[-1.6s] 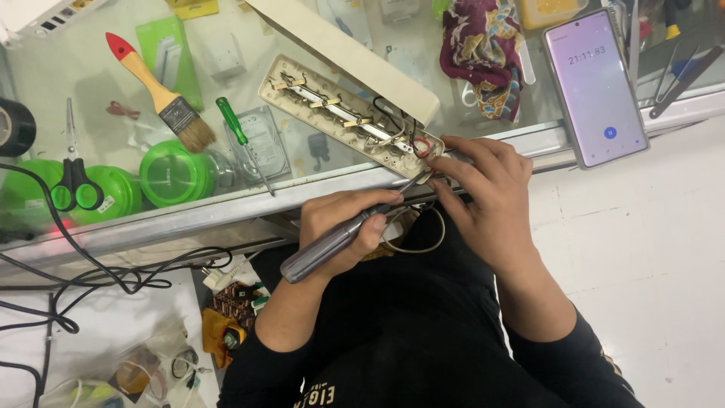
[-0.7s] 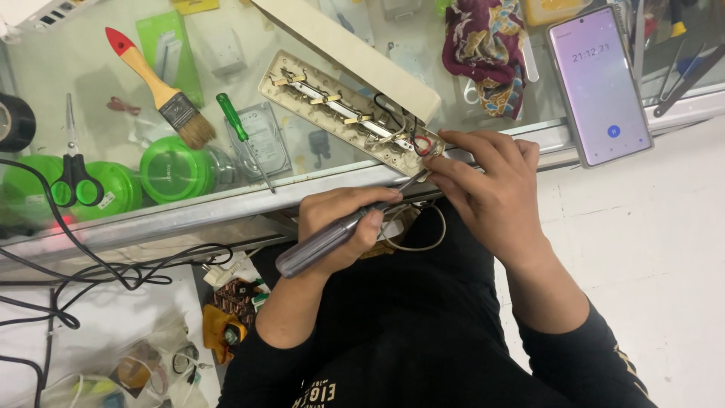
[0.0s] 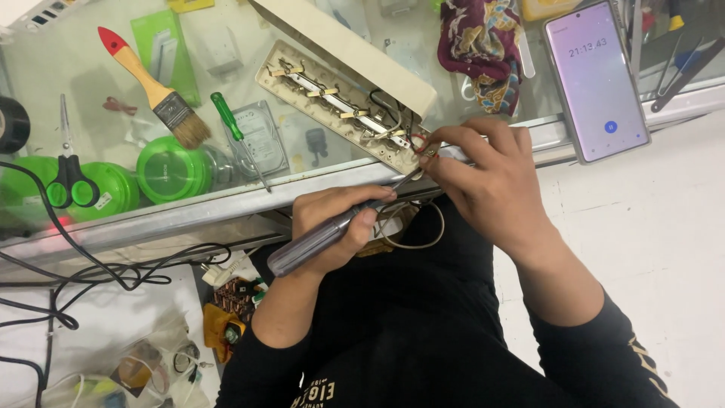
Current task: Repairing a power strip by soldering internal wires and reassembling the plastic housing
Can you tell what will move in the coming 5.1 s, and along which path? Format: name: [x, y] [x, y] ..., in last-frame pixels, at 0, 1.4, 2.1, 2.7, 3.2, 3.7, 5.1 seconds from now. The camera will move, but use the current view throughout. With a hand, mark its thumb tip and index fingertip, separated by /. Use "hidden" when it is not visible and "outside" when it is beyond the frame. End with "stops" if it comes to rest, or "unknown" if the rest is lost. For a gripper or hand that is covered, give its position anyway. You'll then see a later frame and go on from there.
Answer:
gray translucent-handled screwdriver: [333, 231] [497, 76] [457, 130] [445, 180] [448, 118] [421, 149] [471, 130]
power strip base with metal contacts: [338, 107] [329, 99] [323, 100] [334, 109] [301, 92] [302, 92] [337, 94]
left hand: [373, 211]/[388, 194] [484, 105]/[532, 73] [487, 99]/[531, 71] [517, 166]/[513, 111] [544, 100]/[507, 46] [506, 139]/[493, 92] [492, 153]/[507, 97]
right hand: [429, 159]/[428, 167] [452, 149]/[443, 120] [455, 120]/[445, 84] [468, 155]/[455, 137] [467, 151]/[463, 165] [445, 150]/[458, 153] [431, 147]/[442, 143]

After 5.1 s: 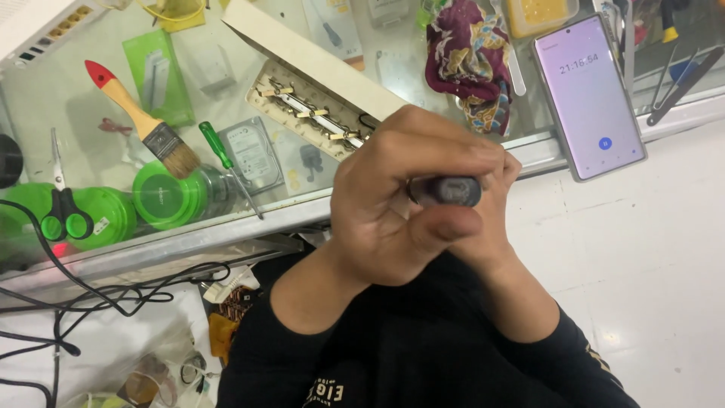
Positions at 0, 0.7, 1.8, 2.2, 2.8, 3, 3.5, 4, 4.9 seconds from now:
gray translucent-handled screwdriver: [444, 190] [442, 154] [425, 165] [418, 170] [433, 163] [399, 138] [380, 109] [400, 131] [463, 161]
power strip base with metal contacts: [323, 117] [311, 114] [316, 102] [296, 94] [313, 101] [294, 94] [293, 95] [308, 104] [308, 101]
left hand: [465, 220]/[481, 153] [423, 140]/[486, 114] [440, 189]/[433, 213] [435, 148]/[465, 144] [453, 124]/[442, 189] [392, 95]/[426, 178] [321, 88]/[419, 143] [338, 135]/[430, 165] [521, 184]/[484, 129]
right hand: [420, 167]/[432, 162] [399, 192]/[437, 166] [409, 180]/[434, 153] [391, 191]/[433, 161] [399, 190]/[434, 161] [387, 190]/[431, 159] [397, 191]/[428, 157] [400, 188]/[429, 161] [404, 182]/[448, 132]

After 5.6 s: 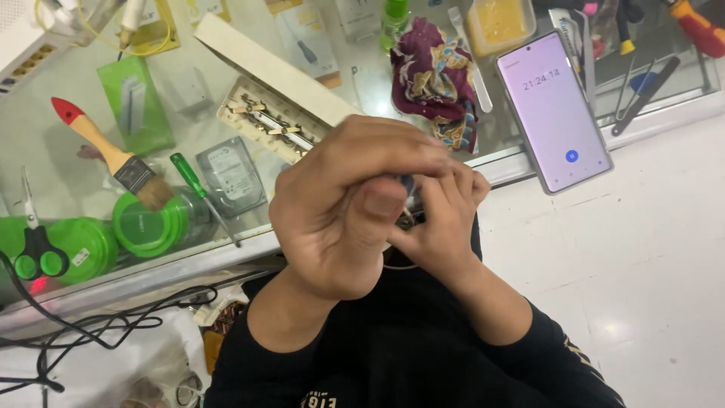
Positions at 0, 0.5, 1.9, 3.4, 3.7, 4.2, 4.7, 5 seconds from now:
gray translucent-handled screwdriver: [407, 190] [393, 208] [417, 177] [92, 214] [93, 208] [76, 171] [71, 201] [71, 201]
power strip base with metal contacts: [283, 129] [283, 127] [285, 135] [309, 158] [299, 164] [267, 175] [272, 159] [263, 158]
left hand: [385, 190]/[426, 161] [436, 233]/[402, 181] [407, 153]/[465, 169] [95, 244]/[53, 183] [103, 238]/[63, 206] [101, 190]/[42, 172] [235, 230]/[208, 207] [241, 239]/[225, 219]
right hand: [377, 205]/[407, 169] [384, 200]/[401, 177] [382, 205]/[412, 162] [363, 214]/[401, 174] [353, 223]/[397, 179] [333, 236]/[360, 192] [342, 220]/[362, 166] [398, 230]/[409, 208]

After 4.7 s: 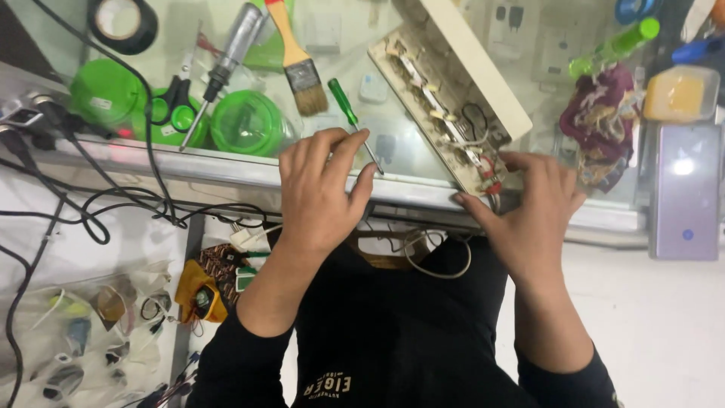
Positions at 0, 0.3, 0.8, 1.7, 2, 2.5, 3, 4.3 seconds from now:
power strip base with metal contacts: [436, 116] [435, 110] [435, 110] [453, 176] [446, 113] [432, 107] [419, 109] [470, 89]
power strip cover with four sockets: [467, 62] [467, 62] [474, 69] [410, 90] [403, 109] [391, 92] [367, 109] [406, 86]
left hand: [373, 163]/[362, 131] [370, 174]/[368, 148] [431, 169]/[447, 151] [422, 167]/[400, 131] [419, 169]/[412, 135] [425, 169]/[410, 135] [388, 168]/[346, 127] [406, 141]/[381, 83]
right hand: [456, 199]/[504, 159] [518, 228]/[533, 214] [505, 136]/[516, 110] [468, 179]/[481, 186] [448, 231]/[441, 213] [449, 189]/[467, 155] [425, 192]/[417, 185] [494, 189]/[505, 142]

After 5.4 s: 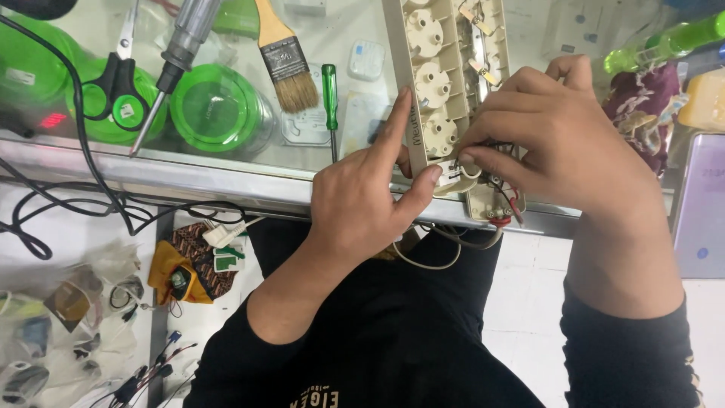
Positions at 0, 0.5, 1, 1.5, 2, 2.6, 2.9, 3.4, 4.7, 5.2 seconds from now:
power strip cover with four sockets: [431, 82] [437, 77] [447, 76] [451, 78] [451, 80] [453, 77] [454, 74] [456, 78] stops
left hand: [436, 166]/[405, 95] [427, 163]/[408, 99] [441, 170]/[412, 101] [457, 181]/[434, 108] [458, 186]/[432, 111] [459, 182]/[434, 109] [458, 182]/[434, 107] [459, 187]/[434, 112] [443, 182]/[427, 112] [444, 179]/[430, 116]
right hand: [460, 154]/[476, 152] [453, 146]/[470, 144] [522, 136]/[505, 124] [485, 188]/[483, 160] [477, 176]/[474, 166] [483, 172]/[477, 161] [483, 171]/[479, 158] [480, 176]/[470, 162] [457, 160]/[459, 153] [518, 171]/[507, 152]

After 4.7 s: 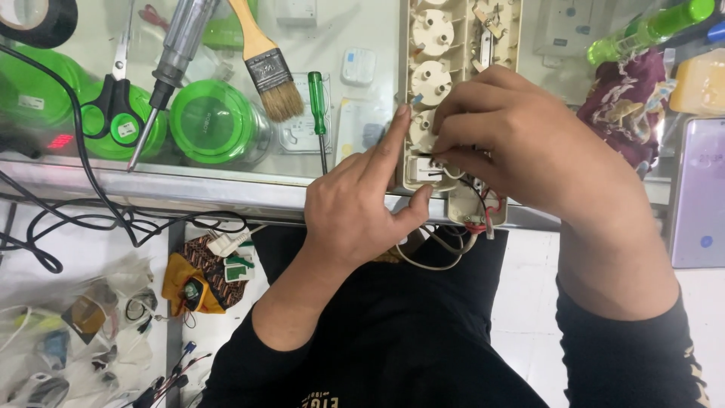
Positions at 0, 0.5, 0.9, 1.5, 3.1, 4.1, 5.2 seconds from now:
power strip base with metal contacts: [496, 59] [496, 59] [496, 59] [514, 94] [484, 92] stops
power strip cover with four sockets: [433, 82] [434, 80] [438, 75] [436, 76] [421, 64] stops
left hand: [428, 183]/[405, 115] [428, 180]/[407, 119] [436, 186]/[411, 114] [455, 197]/[419, 133] [172, 153]/[211, 178] outside [184, 146]/[200, 124]
right hand: [439, 161]/[441, 153] [497, 168]/[485, 150] [467, 248]/[529, 174] [519, 197]/[538, 160] [548, 205]/[554, 145] [580, 166]/[578, 139] outside

